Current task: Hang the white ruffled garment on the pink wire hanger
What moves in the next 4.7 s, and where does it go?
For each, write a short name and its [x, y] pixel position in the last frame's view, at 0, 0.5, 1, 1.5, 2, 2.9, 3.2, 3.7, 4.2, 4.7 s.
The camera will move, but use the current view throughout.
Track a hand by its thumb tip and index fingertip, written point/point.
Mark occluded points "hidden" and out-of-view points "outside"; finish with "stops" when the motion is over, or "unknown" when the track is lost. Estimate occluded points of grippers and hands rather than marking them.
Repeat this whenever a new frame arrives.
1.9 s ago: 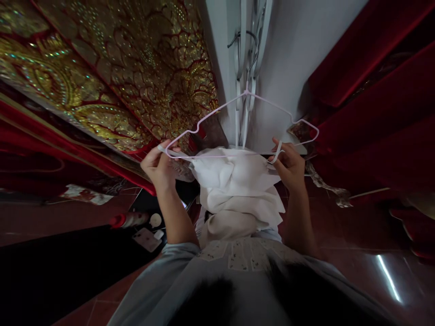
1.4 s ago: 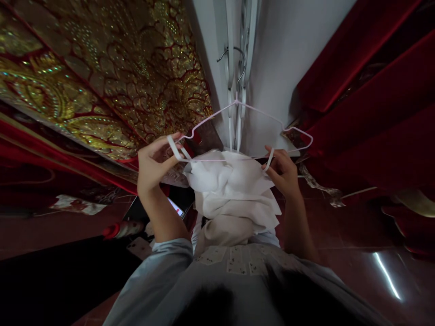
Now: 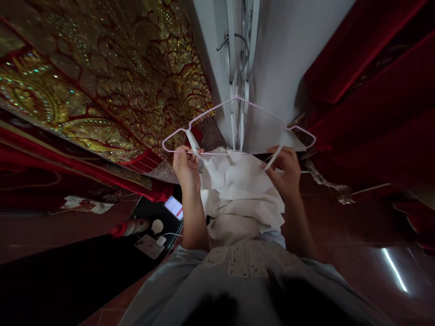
white ruffled garment: [239, 192] [241, 195] [239, 195] [236, 192] [238, 193] [239, 192] [236, 192] [238, 192] [238, 201] [239, 210]
left hand: [181, 145]/[185, 151] [182, 147]/[186, 155] [188, 150]/[194, 156] [149, 148]/[150, 138] [181, 148]/[181, 155] [175, 151]/[175, 152] [164, 162]/[162, 161] [194, 138]/[188, 142] [211, 160]/[196, 155] [196, 161]/[200, 158]
right hand: [266, 164]/[271, 152] [282, 140]/[288, 132] [249, 169]/[246, 155] [251, 166]/[247, 158] [274, 150]/[277, 135] [257, 163]/[257, 152] [261, 162]/[262, 147] [258, 167]/[260, 151] [249, 174]/[252, 156] [254, 182]/[255, 162]

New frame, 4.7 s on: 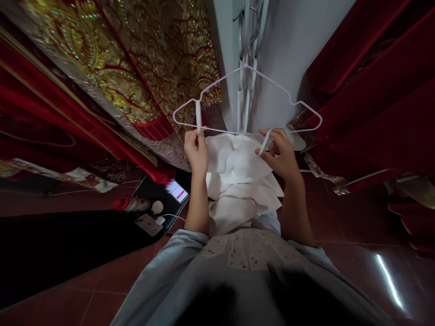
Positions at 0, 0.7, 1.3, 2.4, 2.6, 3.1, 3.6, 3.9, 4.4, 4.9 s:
white ruffled garment: [239, 179] [236, 179] [238, 181] [231, 186] [233, 187] [233, 185] [234, 182] [236, 184] [230, 184] [233, 183]
left hand: [203, 132]/[206, 130] [193, 118]/[199, 128] [197, 119]/[203, 130] [193, 121]/[199, 132] [193, 118]/[199, 132] [193, 121]/[199, 134] [192, 121]/[198, 134] [201, 126]/[206, 136] [153, 120]/[154, 119] [196, 104]/[186, 95]
right hand: [255, 151]/[257, 133] [278, 136]/[283, 127] [294, 116]/[306, 105] [237, 156]/[237, 134] [265, 146]/[278, 122] [272, 132]/[276, 127] [323, 124]/[330, 112] [275, 139]/[280, 123] [262, 145]/[269, 126] [263, 145]/[271, 126]

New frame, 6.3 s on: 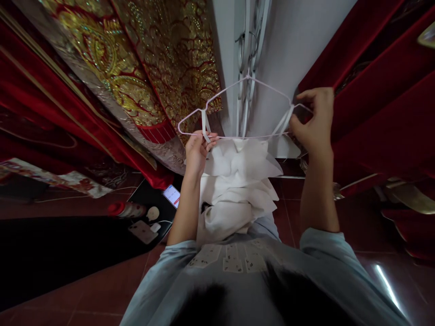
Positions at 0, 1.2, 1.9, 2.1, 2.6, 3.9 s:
pink wire hanger: [246, 108] [237, 107] [240, 107] [242, 109] [245, 109] [247, 108]
left hand: [203, 128]/[206, 136] [186, 121]/[194, 128] [190, 126]/[195, 133] [190, 125]/[196, 135] [194, 127]/[199, 136] [192, 131]/[187, 116]
right hand: [287, 113]/[293, 100] [247, 150]/[247, 133] [301, 130]/[313, 109] [303, 139]/[315, 121] [270, 138]/[273, 125] [263, 146]/[281, 118]

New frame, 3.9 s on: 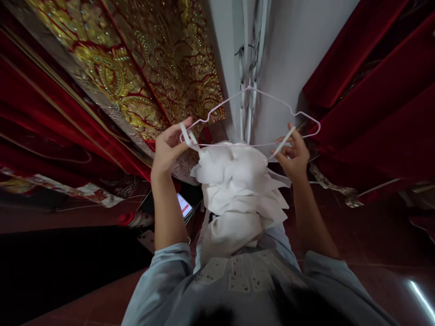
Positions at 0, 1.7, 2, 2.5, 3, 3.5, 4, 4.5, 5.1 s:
left hand: [197, 143]/[191, 128] [188, 135]/[193, 147] [190, 136]/[195, 147] [212, 145]/[217, 146] [196, 142]/[199, 139] [199, 139]/[203, 147] [201, 139]/[204, 147] [185, 142]/[181, 136] [212, 139]/[201, 125]

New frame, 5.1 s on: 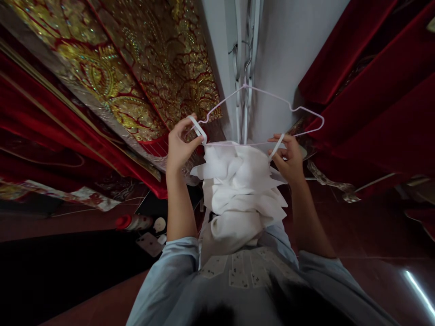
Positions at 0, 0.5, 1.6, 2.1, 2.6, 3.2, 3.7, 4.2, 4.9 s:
left hand: [208, 139]/[196, 125] [189, 129]/[192, 134] [188, 138]/[198, 147] [177, 123]/[190, 122] [204, 134]/[207, 143] [204, 132]/[204, 147] [198, 143]/[197, 147] [210, 137]/[205, 126] [194, 135]/[196, 143]
right hand: [267, 154]/[273, 140] [264, 154]/[270, 145] [261, 153]/[258, 139] [254, 159]/[251, 143] [267, 149]/[268, 135] [306, 124]/[321, 105] [259, 149]/[261, 136] [258, 153]/[261, 137] [300, 136]/[315, 125]

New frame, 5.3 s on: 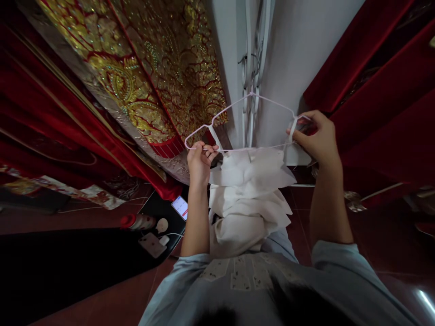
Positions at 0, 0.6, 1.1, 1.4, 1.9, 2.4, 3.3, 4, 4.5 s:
left hand: [201, 139]/[201, 146] [222, 150]/[216, 149] [215, 151]/[221, 156] [222, 147]/[214, 142] [191, 138]/[186, 131] [208, 141]/[213, 150] [210, 152]/[212, 149] [210, 150]/[201, 131] [208, 149]/[199, 131]
right hand: [286, 128]/[294, 122] [254, 166]/[252, 149] [256, 164]/[254, 148] [254, 164]/[253, 148] [257, 164]/[255, 148] [283, 141]/[282, 137] [277, 147]/[282, 132] [271, 154]/[275, 141] [271, 155]/[277, 139]

